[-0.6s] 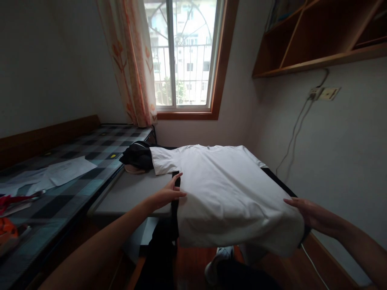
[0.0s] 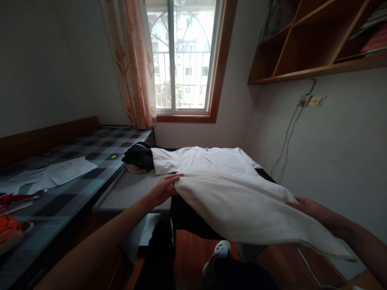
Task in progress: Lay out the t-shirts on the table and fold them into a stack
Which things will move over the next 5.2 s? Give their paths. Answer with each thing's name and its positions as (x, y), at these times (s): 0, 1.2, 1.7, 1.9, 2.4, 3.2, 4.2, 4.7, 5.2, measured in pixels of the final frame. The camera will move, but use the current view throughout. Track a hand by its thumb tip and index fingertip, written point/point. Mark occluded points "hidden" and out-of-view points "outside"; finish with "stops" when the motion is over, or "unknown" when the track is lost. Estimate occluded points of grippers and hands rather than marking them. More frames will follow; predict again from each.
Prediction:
white t-shirt: (225, 182) (221, 184) (220, 185) (218, 183) (217, 183) (216, 178) (217, 176) (213, 180) (214, 181)
left hand: (181, 181)/(184, 177) (181, 197)/(181, 190) (177, 185)/(179, 177) (172, 170)/(171, 167) (162, 156)/(162, 155) (158, 153)/(156, 151) (155, 146)/(153, 147) (191, 162)/(189, 161) (189, 163)/(189, 161)

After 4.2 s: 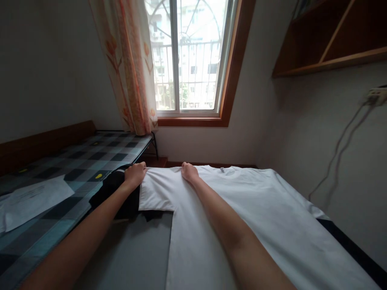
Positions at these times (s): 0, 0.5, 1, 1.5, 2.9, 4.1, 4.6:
white t-shirt: (242, 222) (237, 229) (240, 237) (239, 233) (250, 248) (240, 238) (240, 238)
left hand: (147, 169)/(145, 170) (199, 197)/(196, 193) (197, 199)/(197, 194) (197, 200)/(197, 194) (195, 200)/(196, 196) (195, 200)/(196, 197) (203, 212)/(202, 200)
right hand: (182, 169)/(181, 167) (271, 179)/(272, 181) (313, 206)/(313, 216) (325, 204)/(325, 208) (366, 274)/(366, 278) outside (262, 203)/(260, 196)

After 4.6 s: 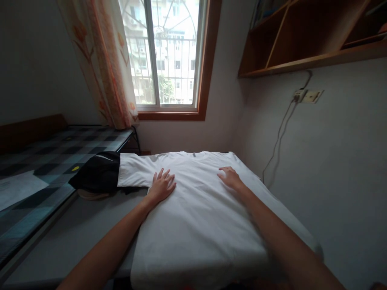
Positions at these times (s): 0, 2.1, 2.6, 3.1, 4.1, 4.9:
black Nike t-shirt: (97, 172) (160, 103) (172, 171) (220, 164) (218, 167) (181, 169)
left hand: (174, 184)/(175, 176) (157, 75)/(157, 65) (155, 159)/(158, 158) (158, 167)/(155, 161) unknown
right hand: (219, 173)/(219, 170) (207, 169)/(206, 165) (202, 170)/(211, 155) (236, 165)/(248, 157) (233, 167)/(242, 161) (197, 168)/(195, 159)

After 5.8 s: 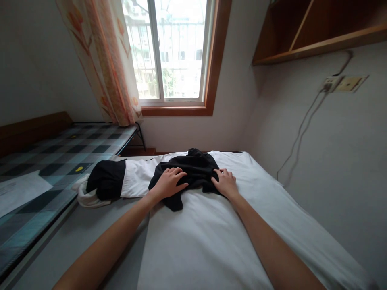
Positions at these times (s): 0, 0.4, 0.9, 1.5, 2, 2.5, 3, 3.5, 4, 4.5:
black Nike t-shirt: (190, 174) (190, 175) (183, 171) (180, 174) (185, 173) (183, 179) (188, 184) (185, 193) (182, 212) (182, 213)
left hand: (186, 183)/(187, 176) (187, 186)/(188, 183) (152, 155)/(153, 158) (152, 152)/(150, 150) (177, 182)/(178, 179) (195, 180)/(195, 182) (177, 178)/(173, 175) (180, 179)/(177, 176) (189, 179)/(189, 182) (186, 189)/(188, 187)
right hand: (213, 177)/(214, 171) (213, 177)/(214, 171) (213, 177)/(214, 171) (212, 177)/(213, 171) (213, 177)/(213, 171) (204, 171)/(197, 169) (217, 169)/(217, 168) (208, 181)/(212, 178) (212, 177)/(213, 173) (211, 177)/(212, 173)

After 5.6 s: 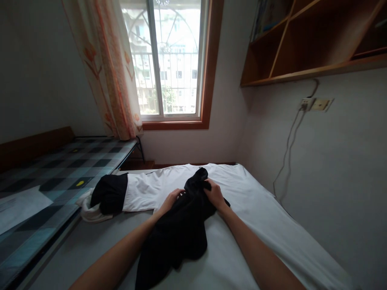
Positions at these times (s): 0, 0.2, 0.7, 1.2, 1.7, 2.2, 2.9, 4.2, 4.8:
black Nike t-shirt: (181, 226) (180, 227) (185, 214) (189, 226) (195, 210) (195, 150) (202, 167) (219, 226) (216, 220)
right hand: (205, 189)/(202, 183) (199, 189)/(198, 185) (210, 172)/(210, 174) (236, 230)/(233, 216) (226, 187)/(219, 189) (240, 147)/(243, 148) (248, 154)/(246, 150) unknown

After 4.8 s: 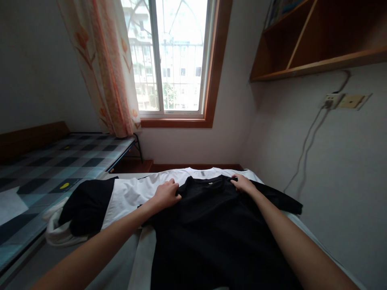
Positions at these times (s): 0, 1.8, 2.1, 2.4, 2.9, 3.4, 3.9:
black Nike t-shirt: (221, 242) (206, 224) (209, 226) (213, 229) (217, 227) (218, 229) (211, 231)
right hand: (231, 181)/(231, 178) (217, 172)/(221, 164) (222, 171)/(222, 167) (254, 182)/(260, 176) (261, 162)/(263, 162) (260, 169)/(261, 171) (220, 169)/(220, 169)

